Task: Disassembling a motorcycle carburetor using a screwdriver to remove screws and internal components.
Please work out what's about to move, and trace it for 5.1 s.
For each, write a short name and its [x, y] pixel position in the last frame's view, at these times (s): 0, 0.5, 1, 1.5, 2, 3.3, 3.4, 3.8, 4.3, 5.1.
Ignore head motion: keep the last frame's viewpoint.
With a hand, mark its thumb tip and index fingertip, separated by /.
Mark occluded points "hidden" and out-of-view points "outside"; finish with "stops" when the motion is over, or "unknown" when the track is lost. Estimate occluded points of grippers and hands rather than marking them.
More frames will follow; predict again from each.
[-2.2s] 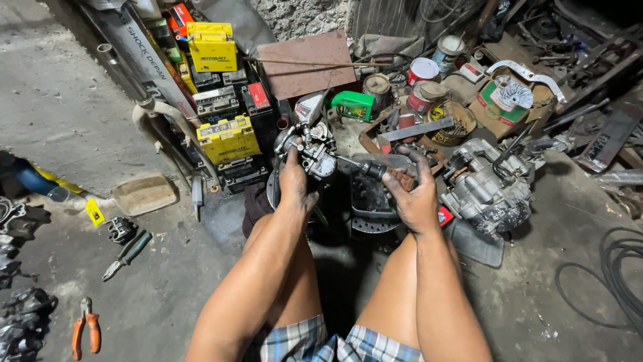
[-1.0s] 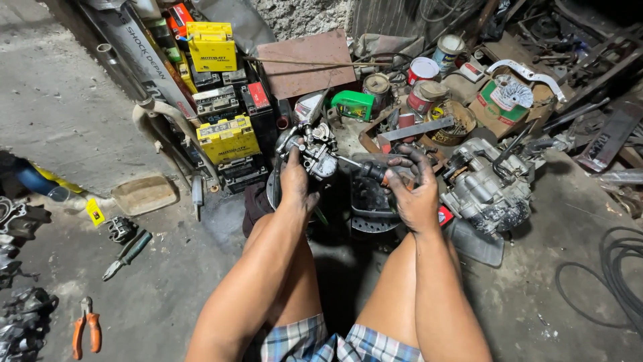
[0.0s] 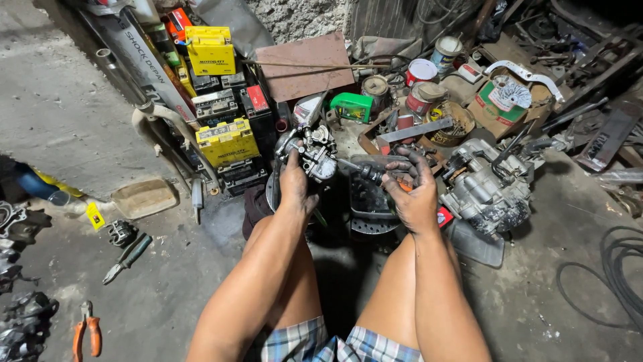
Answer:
right hand: [386, 178]/[402, 149] [395, 170]/[394, 157] [384, 176]/[401, 150] [402, 165]/[397, 156] [392, 172]/[404, 150] [387, 173]/[407, 149] [391, 166]/[402, 149] stops

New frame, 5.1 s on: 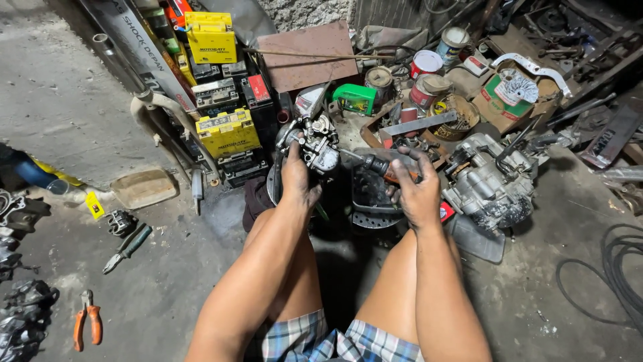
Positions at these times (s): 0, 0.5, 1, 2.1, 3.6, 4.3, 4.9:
metal motorcycle carburetor: [312, 144] [312, 144] [312, 143] [337, 155] [328, 149] [325, 148] [321, 144]
orange and black screwdriver: [381, 167] [376, 174] [378, 175] [380, 165] [401, 156] [399, 151] [371, 164]
left hand: [304, 131]/[306, 141] [305, 131]/[309, 139] [306, 129]/[311, 135] [328, 146]/[317, 156] [313, 145]/[307, 153] [308, 146]/[307, 153] [312, 139]/[314, 145]
right hand: [396, 161]/[400, 146] [367, 187]/[376, 166] [376, 187]/[382, 173] [358, 164]/[364, 171] [388, 165]/[390, 169] [383, 169]/[395, 157] [345, 172]/[362, 157]

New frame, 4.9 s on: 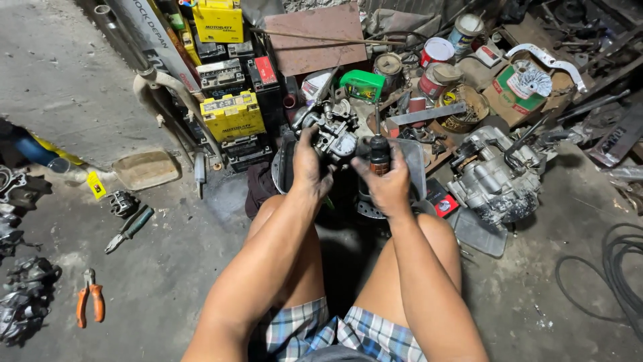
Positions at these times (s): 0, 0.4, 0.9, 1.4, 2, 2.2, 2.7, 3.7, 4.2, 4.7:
metal motorcycle carburetor: [330, 131] [340, 133] [363, 127] [349, 136] [329, 123] stops
orange and black screwdriver: [380, 154] [376, 154] [413, 151] [402, 153] [413, 136] [404, 147] [387, 159] stops
left hand: [320, 125]/[322, 132] [330, 115]/[324, 128] [358, 128]/[335, 127] [346, 121]/[336, 130] [316, 109]/[328, 114] [311, 115]/[323, 118] [307, 112]/[319, 115] [313, 124]/[311, 130] [316, 119]/[313, 127] [319, 116]/[318, 124]
right hand: [353, 161]/[371, 145] [342, 166]/[373, 146] [380, 139]/[398, 143] [366, 148]/[388, 151] [407, 148]/[409, 142] [397, 158]/[412, 142] [383, 169]/[395, 156] [396, 166]/[406, 148] [399, 160]/[393, 157] [381, 173]/[390, 156]

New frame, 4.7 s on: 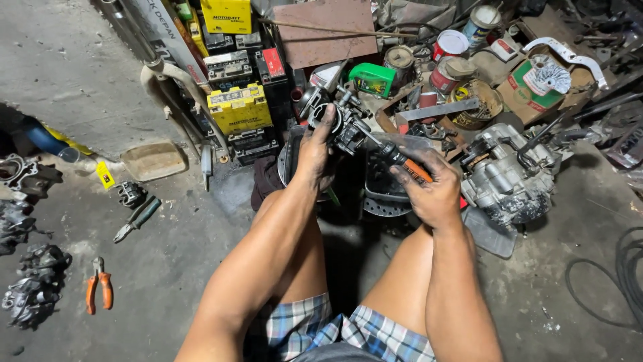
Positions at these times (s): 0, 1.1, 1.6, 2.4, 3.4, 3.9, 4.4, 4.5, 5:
left hand: [327, 110]/[326, 118] [335, 102]/[328, 115] [331, 110]/[329, 120] [338, 109]/[337, 122] [336, 112]/[335, 126] [341, 108]/[339, 124] [339, 108]/[334, 124] [340, 108]/[338, 122] [335, 107]/[333, 120]
right hand: [390, 170]/[400, 153] [426, 148]/[420, 152] [412, 152]/[412, 147] [424, 143]/[419, 138] [398, 159]/[410, 142] [410, 158]/[424, 135] [411, 151]/[414, 138] [408, 153]/[410, 143] [391, 164]/[404, 146]

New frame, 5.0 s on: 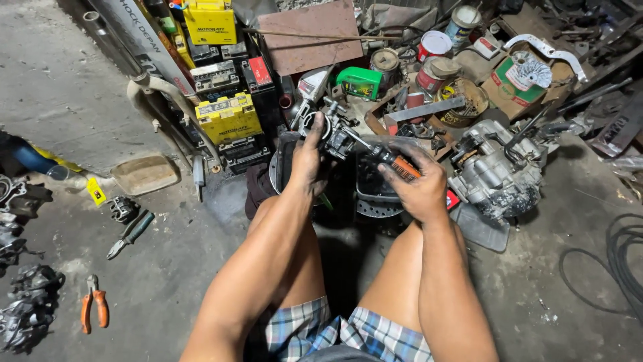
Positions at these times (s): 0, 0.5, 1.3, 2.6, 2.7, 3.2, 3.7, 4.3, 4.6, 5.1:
left hand: [321, 114]/[321, 126] [320, 129]/[313, 137] [325, 116]/[321, 130] [325, 116]/[323, 130] [329, 111]/[326, 126] [327, 114]/[326, 130] stops
right hand: [380, 167]/[391, 148] [384, 171]/[389, 154] [414, 147]/[406, 151] [392, 164]/[406, 143] [388, 166]/[408, 141] [410, 155]/[416, 136] [409, 150]/[398, 145] [393, 163]/[415, 134] [408, 150]/[412, 137] [397, 159]/[415, 135]

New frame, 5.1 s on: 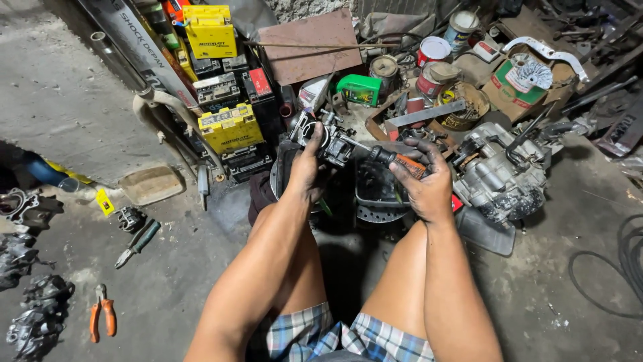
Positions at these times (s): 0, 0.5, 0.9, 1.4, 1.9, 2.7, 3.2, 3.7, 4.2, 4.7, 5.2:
right hand: [392, 164]/[409, 140] [405, 155]/[395, 152] [396, 157]/[400, 144] [399, 158]/[393, 153] [405, 154]/[399, 151] [400, 153]/[402, 145] [411, 153]/[403, 150] [395, 160]/[412, 136] [408, 156]/[414, 141] [412, 151]/[413, 140] [399, 158]/[408, 139]

